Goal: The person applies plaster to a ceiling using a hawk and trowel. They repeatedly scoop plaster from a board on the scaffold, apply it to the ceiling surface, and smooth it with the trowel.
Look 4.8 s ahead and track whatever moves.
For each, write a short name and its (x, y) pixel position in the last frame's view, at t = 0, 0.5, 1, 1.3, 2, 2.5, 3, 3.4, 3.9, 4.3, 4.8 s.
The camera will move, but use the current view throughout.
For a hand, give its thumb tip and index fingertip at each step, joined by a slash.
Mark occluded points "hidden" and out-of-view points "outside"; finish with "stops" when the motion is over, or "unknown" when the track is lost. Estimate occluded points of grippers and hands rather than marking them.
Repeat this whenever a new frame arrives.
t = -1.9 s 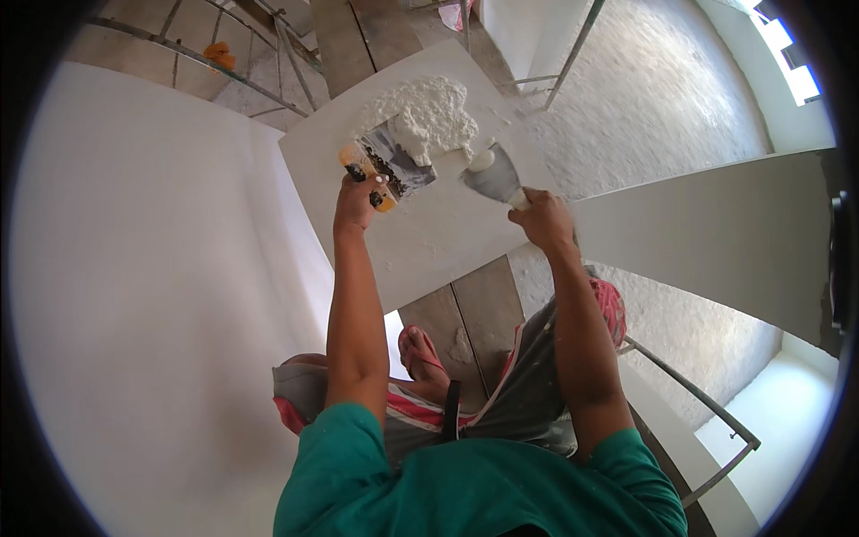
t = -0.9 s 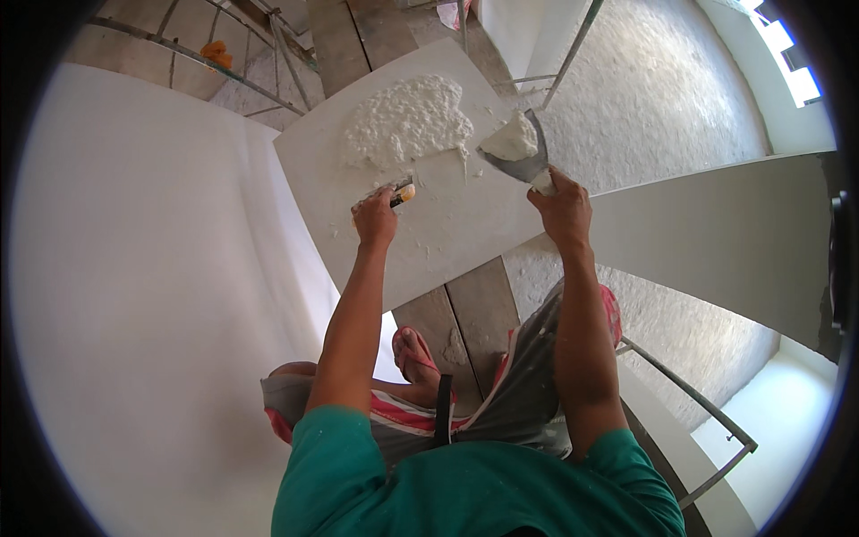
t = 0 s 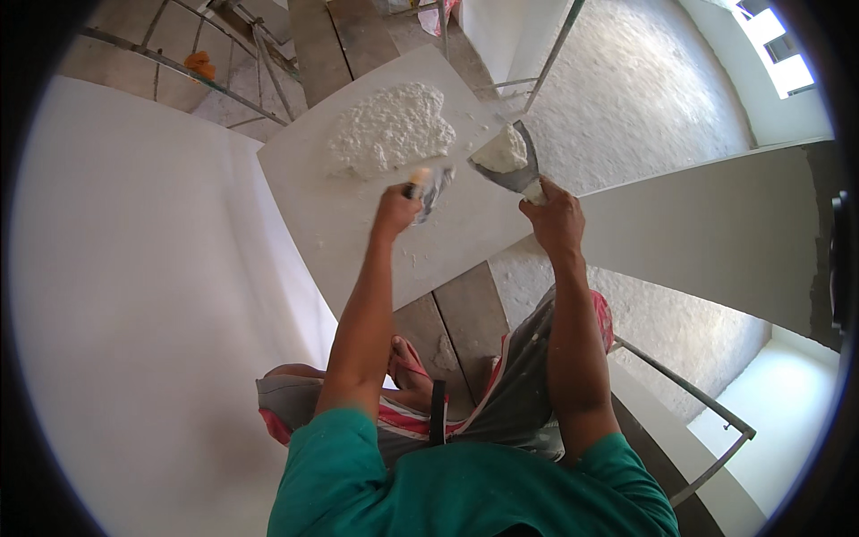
wide plastering trowel with yellow and black handle: (428, 192) (421, 192) (360, 228) (369, 288) hidden (119, 471) hidden outside outside outside outside
metal putty knife with pale handle: (513, 164) (478, 166) (465, 127) (409, 174) (315, 32) (539, 142) (413, 56) (458, 83) (444, 67) (441, 40) outside
left hand: (418, 203)/(419, 194) (415, 202)/(420, 175) (345, 238)/(343, 226) (340, 323)/(336, 280) unknown
right hand: (526, 204)/(535, 175) (493, 204)/(497, 175) (464, 189)/(478, 167) (393, 220)/(389, 161) (422, 44)/(337, 11) (565, 171)/(565, 165) (456, 57)/(461, 57) (457, 67)/(459, 72) (469, 56)/(461, 68) (495, 40)/(479, 53) outside/(519, 5)

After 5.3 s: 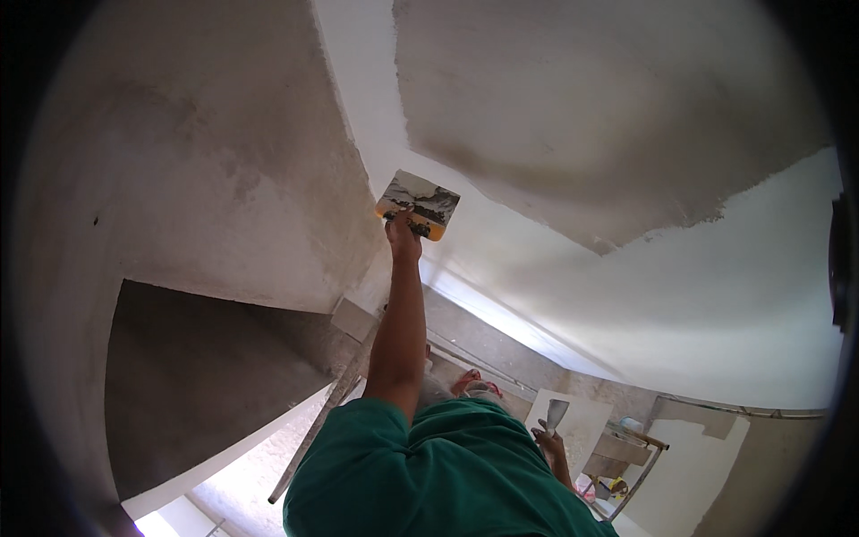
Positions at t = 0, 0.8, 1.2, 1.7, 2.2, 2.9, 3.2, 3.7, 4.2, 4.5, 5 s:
wide plastering trowel with yellow and black handle: (419, 204) (422, 207) (422, 205) (424, 190) outside (406, 198) (395, 144) (404, 181) (412, 209) (417, 184) (384, 37)
metal putty knife with pale handle: (556, 415) (537, 455) (538, 456) (543, 454) (562, 453) (552, 463) (544, 459) (552, 448) (551, 467) (543, 473) (546, 451)
left hand: (407, 209)/(402, 204) (411, 211)/(409, 205) (409, 202)/(411, 199) (411, 172)/(413, 175) outside (397, 195)/(395, 194) (385, 125)/(386, 130) outside (401, 206)/(403, 208) (406, 166)/(408, 174) (363, 26)/(365, 32)
right hand: (533, 432)/(538, 421) (515, 470)/(522, 459) (515, 471)/(522, 461) (520, 471)/(524, 464) (540, 469)/(543, 459) (532, 482)/(535, 471) (529, 475)/(530, 467) (532, 468)/(533, 461) (531, 484)/(532, 479) (526, 479)/(527, 473) (528, 472)/(530, 469)

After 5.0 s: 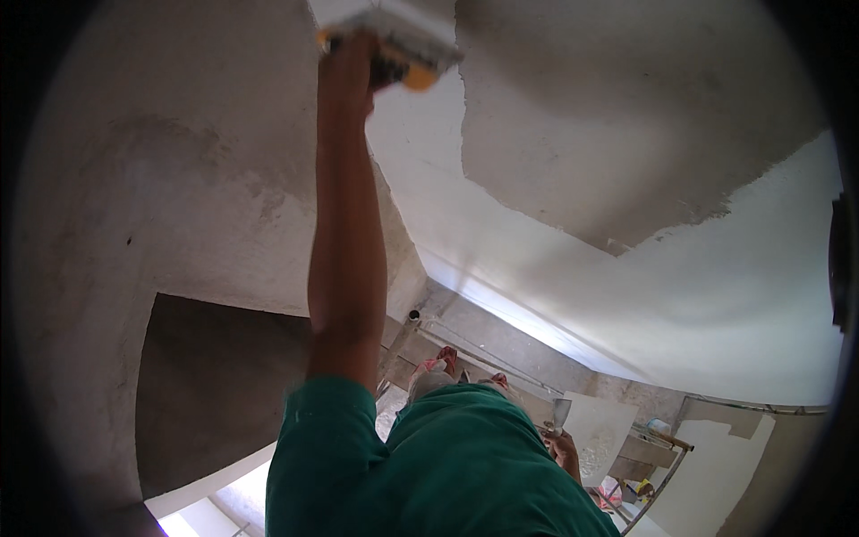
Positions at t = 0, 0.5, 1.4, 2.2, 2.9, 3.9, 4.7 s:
wide plastering trowel with yellow and black handle: (392, 51) (426, 189) (424, 198) (406, 3) (416, 174) (421, 193) (390, 69)
metal putty knife with pale handle: (560, 413) (563, 440) (559, 434) (558, 414) (552, 444) (559, 437) (557, 421)
left hand: (375, 44)/(377, 47) (418, 187)/(417, 189) (417, 194)/(417, 195) outside (405, 164)/(407, 169) (408, 188)/(408, 189) (365, 66)/(370, 66)
right hand: (543, 433)/(545, 431) (547, 460)/(549, 457) (545, 455)/(545, 448) (547, 437)/(545, 434) (545, 455)/(544, 449) (548, 458)/(545, 454) (544, 444)/(544, 441)

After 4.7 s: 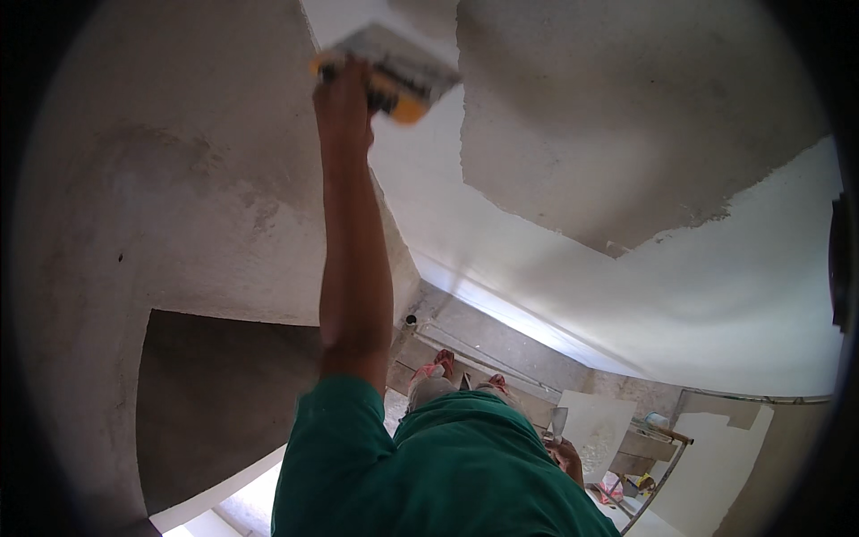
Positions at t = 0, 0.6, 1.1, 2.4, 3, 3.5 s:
wide plastering trowel with yellow and black handle: (389, 74) (429, 189) (430, 8) outside (421, 200) (427, 147)
metal putty knife with pale handle: (558, 422) (558, 444) (557, 416) (561, 414) (567, 436) (557, 435)
left hand: (364, 71)/(367, 70) (420, 179)/(421, 181) outside outside (414, 195)/(414, 196) (417, 129)/(420, 139)
right hand: (547, 444)/(547, 441) (551, 459)/(549, 456) (544, 443)/(544, 440) (548, 435)/(547, 433) (552, 461)/(552, 455) (545, 456)/(544, 453)

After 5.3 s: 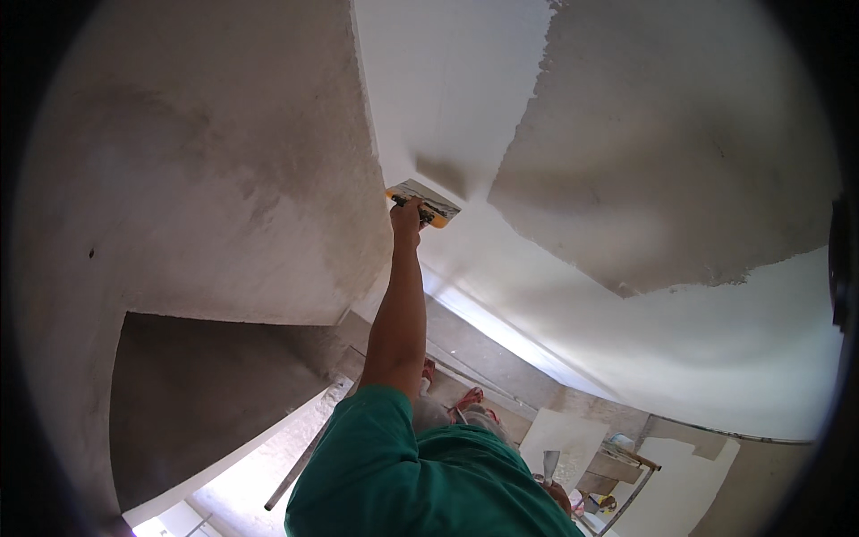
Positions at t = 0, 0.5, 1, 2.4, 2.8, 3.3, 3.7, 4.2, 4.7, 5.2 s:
wide plastering trowel with yellow and black handle: (424, 203) (434, 122) (429, 26) (440, 215) (461, 163) (417, 170) (425, 195) (452, 81) (416, 193) (441, 193)
metal putty knife with pale handle: hidden hidden (550, 445) (550, 461) (545, 465) (552, 450) (555, 471) (549, 451) (553, 448) (548, 461)
left hand: (419, 198)/(418, 201) (423, 101)/(421, 111) (399, 5)/(395, 16) (434, 208)/(433, 210) (453, 141)/(454, 153) (404, 165)/(402, 160) (420, 191)/(420, 194) (449, 61)/(440, 75) (411, 184)/(410, 185) (440, 182)/(439, 188)

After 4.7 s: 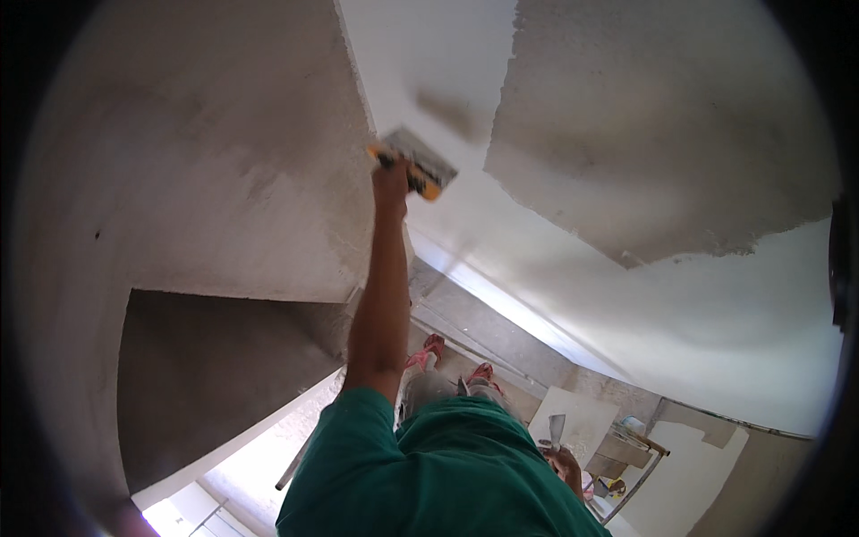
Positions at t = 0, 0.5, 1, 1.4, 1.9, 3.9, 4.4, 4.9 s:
wide plastering trowel with yellow and black handle: (415, 162) (442, 164) outside (415, 178) (441, 159) (410, 177) (418, 144) hidden
metal putty knife with pale handle: (556, 428) (550, 442) (557, 418) (561, 437) (540, 444) hidden hidden (554, 418)
left hand: (409, 153)/(409, 155) (440, 153)/(440, 158) outside (405, 171)/(407, 173) (437, 147)/(438, 154) (402, 172)/(404, 174) (411, 132)/(412, 140) outside
right hand: (541, 451)/(541, 444) (539, 460)/(539, 453) (545, 444)/(542, 441) (545, 457)/(547, 455) (532, 463)/(528, 464) unknown

